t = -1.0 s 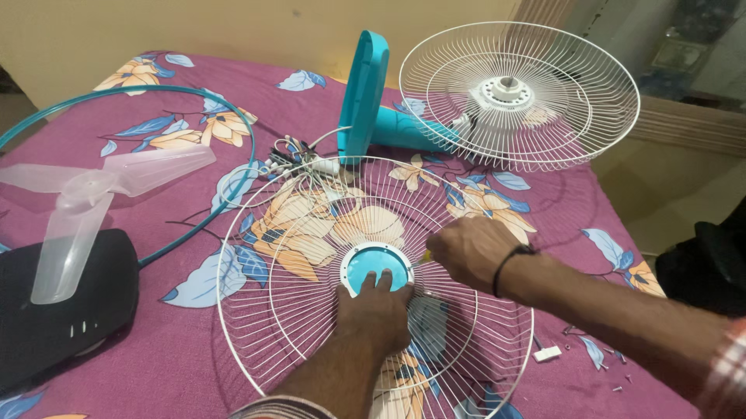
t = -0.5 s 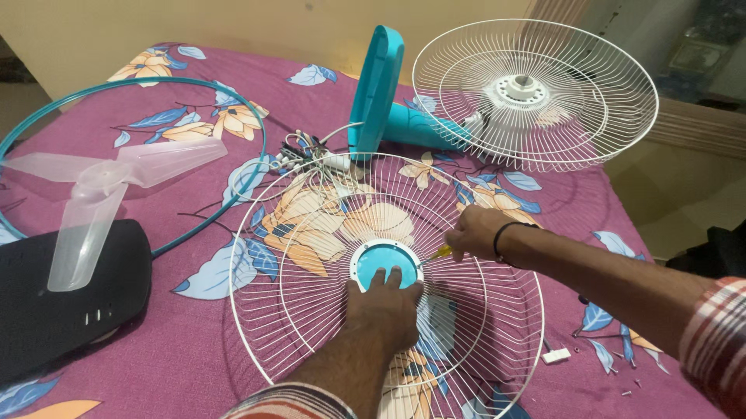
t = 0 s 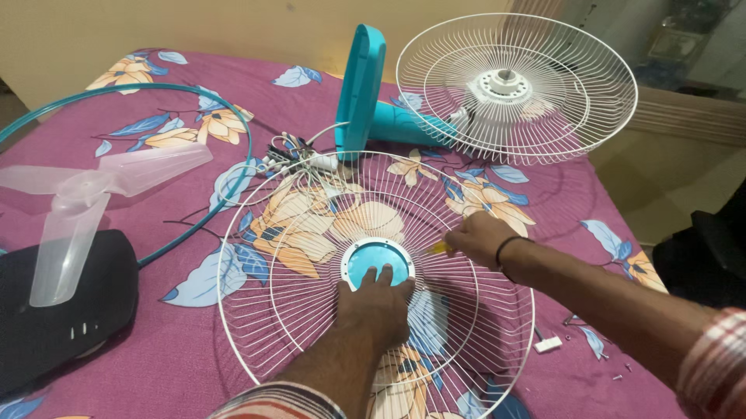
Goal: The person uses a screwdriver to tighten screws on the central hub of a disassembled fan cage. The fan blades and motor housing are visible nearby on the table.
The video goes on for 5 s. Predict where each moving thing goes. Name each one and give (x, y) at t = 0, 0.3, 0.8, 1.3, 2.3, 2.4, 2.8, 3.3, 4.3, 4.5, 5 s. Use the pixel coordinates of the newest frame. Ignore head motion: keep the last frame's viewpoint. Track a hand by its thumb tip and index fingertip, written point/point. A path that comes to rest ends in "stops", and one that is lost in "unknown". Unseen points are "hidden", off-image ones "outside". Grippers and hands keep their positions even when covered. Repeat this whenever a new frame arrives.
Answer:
left hand: (395, 317)/(408, 279) (392, 319)/(408, 279) (395, 318)/(408, 279) (396, 313)/(409, 277) (397, 318)/(409, 278) (397, 316)/(409, 279) (395, 313)/(409, 278) (395, 313)/(409, 277) (389, 317)/(330, 268) stops
right hand: (445, 238)/(450, 255) (450, 251)/(446, 246) (451, 250)/(448, 242) (438, 238)/(438, 240) (446, 241)/(457, 260) (446, 245)/(454, 262) (455, 248)/(450, 239) (449, 249)/(447, 246) (441, 243)/(451, 256) (444, 248)/(454, 268) (456, 253)/(450, 247)

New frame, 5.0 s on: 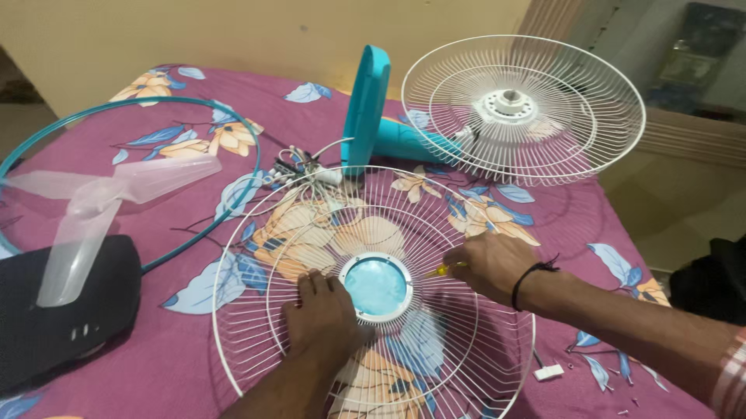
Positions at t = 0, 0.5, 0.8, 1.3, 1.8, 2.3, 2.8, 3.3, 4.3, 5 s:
yellow-handled screwdriver: (441, 271) (434, 269) (448, 262) (443, 272) (444, 274) (439, 276) (432, 269) (419, 271) (439, 288) (478, 276)
left hand: (379, 336)/(326, 279) (369, 342)/(325, 280) (359, 340)/(325, 283) (358, 340)/(326, 285) (356, 343)/(329, 287) (358, 339)/(331, 282) (355, 337)/(327, 283) (355, 335)/(327, 281) (354, 336)/(328, 281) (244, 322)/(176, 294)
right hand: (450, 272)/(446, 266) (444, 266)/(449, 265) (465, 266)/(452, 255) (456, 273)/(449, 268) (456, 276)/(448, 269) (452, 276)/(447, 270) (444, 266)/(452, 267) (424, 264)/(441, 264) (452, 287)/(453, 304) (491, 284)/(486, 286)

